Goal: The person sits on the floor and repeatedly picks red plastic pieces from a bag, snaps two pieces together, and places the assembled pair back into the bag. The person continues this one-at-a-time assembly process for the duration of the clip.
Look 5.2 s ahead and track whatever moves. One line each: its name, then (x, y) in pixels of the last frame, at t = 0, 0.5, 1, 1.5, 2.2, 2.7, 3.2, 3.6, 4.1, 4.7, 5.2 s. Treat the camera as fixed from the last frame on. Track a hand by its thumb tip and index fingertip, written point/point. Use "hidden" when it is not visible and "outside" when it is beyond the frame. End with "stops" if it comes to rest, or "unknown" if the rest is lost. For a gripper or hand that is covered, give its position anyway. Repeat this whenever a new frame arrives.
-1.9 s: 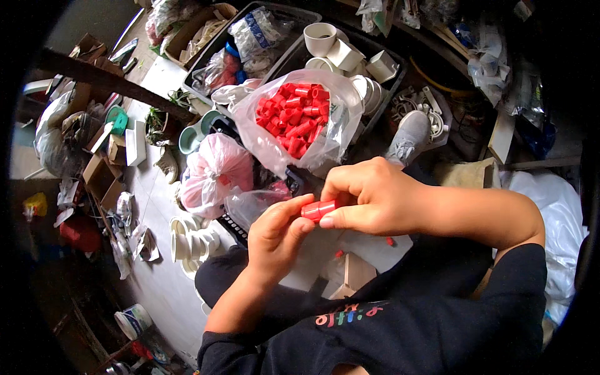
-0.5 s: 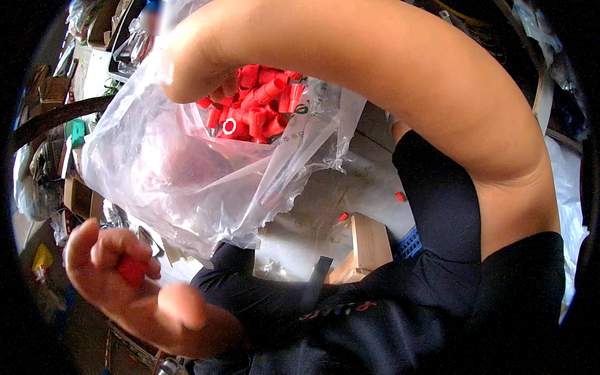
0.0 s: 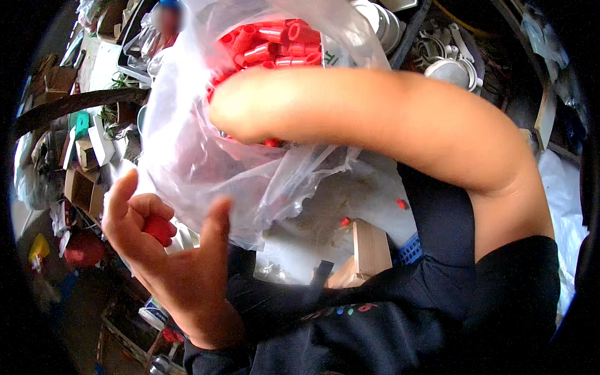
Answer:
large translucent bag of red fittings: hidden (234, 137) (240, 106) (229, 141) (227, 134) (231, 127) (246, 140) stops
short red threaded bushing: (157, 230) (143, 282) (149, 279) (141, 282) (139, 280) (139, 281) (157, 317) (275, 364) outside outside outside
red plastic pipe coupling: hidden hidden hidden hidden hidden hidden hidden (284, 373) outside outside outside
left hand: (219, 211)/(136, 177) (171, 258)/(102, 203) (180, 255)/(111, 201) (168, 258)/(109, 207) (161, 255)/(107, 203) (169, 258)/(112, 208) (193, 295)/(130, 266) (305, 360)/(268, 368) outside/(279, 374) outside/(270, 371) outside/(285, 374)

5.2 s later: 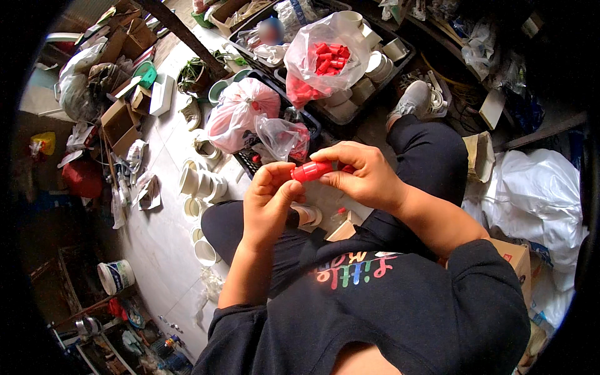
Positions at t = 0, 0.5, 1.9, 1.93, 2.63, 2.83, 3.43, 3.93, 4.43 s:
short red threaded bushing: (297, 174) (304, 173) (307, 174) (307, 174) (301, 171) (301, 171) (301, 168) (300, 168) (303, 163)
red plastic pipe coupling: (348, 170) (352, 170) (350, 189) (349, 189) (348, 189) (348, 189) (351, 178) (353, 169) (349, 179)
left hand: (298, 182)/(295, 165) (302, 182)/(299, 165) (312, 188)/(302, 164) (311, 188)/(302, 164) (301, 180)/(296, 161) (300, 177)/(298, 159) (296, 170)/(301, 159) (298, 172)/(301, 159) (293, 165)/(295, 152)
right hand: (323, 180)/(316, 160) (328, 177)/(322, 159) (325, 184)/(324, 165) (325, 188)/(324, 165) (323, 183)/(329, 165) (321, 177)/(331, 173) (325, 182)/(331, 157) (324, 180)/(328, 141) (322, 182)/(322, 157)

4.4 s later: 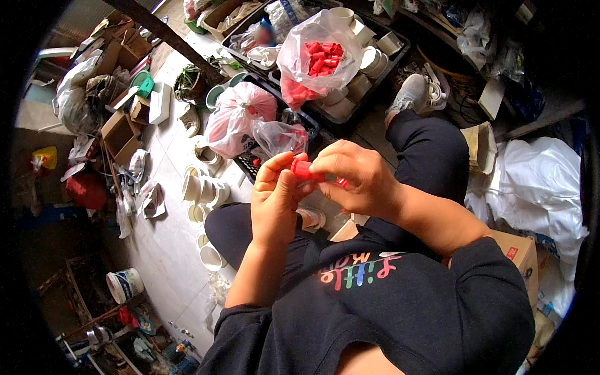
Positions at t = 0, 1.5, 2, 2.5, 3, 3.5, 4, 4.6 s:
small clear bag of red pieces: (279, 138) (279, 138) (279, 138) (285, 140) (282, 144) (285, 149) stops
short red threaded bushing: (296, 168) (309, 173) hidden hidden hidden hidden hidden hidden
red plastic pipe coupling: (310, 172) (325, 172) hidden hidden hidden hidden hidden hidden
red plastic pipe coupling: (343, 182) hidden hidden (400, 80) (392, 69) (384, 67) (386, 64) (350, 88)
left hand: (286, 171)/(289, 157) (305, 180)/(301, 167) (252, 146)/(255, 145) (283, 144)/(288, 141) (295, 145)/(303, 139) (299, 130)/(300, 132) (295, 138)/(300, 137) (241, 151)/(246, 143)
right hand: (316, 187)/(314, 161) (322, 181)/(326, 176) (330, 39)/(335, 51) (386, 53)/(370, 64) (389, 60)/(382, 70) (378, 62)/(377, 72) (375, 62)/(373, 74) (331, 67)/(322, 77)

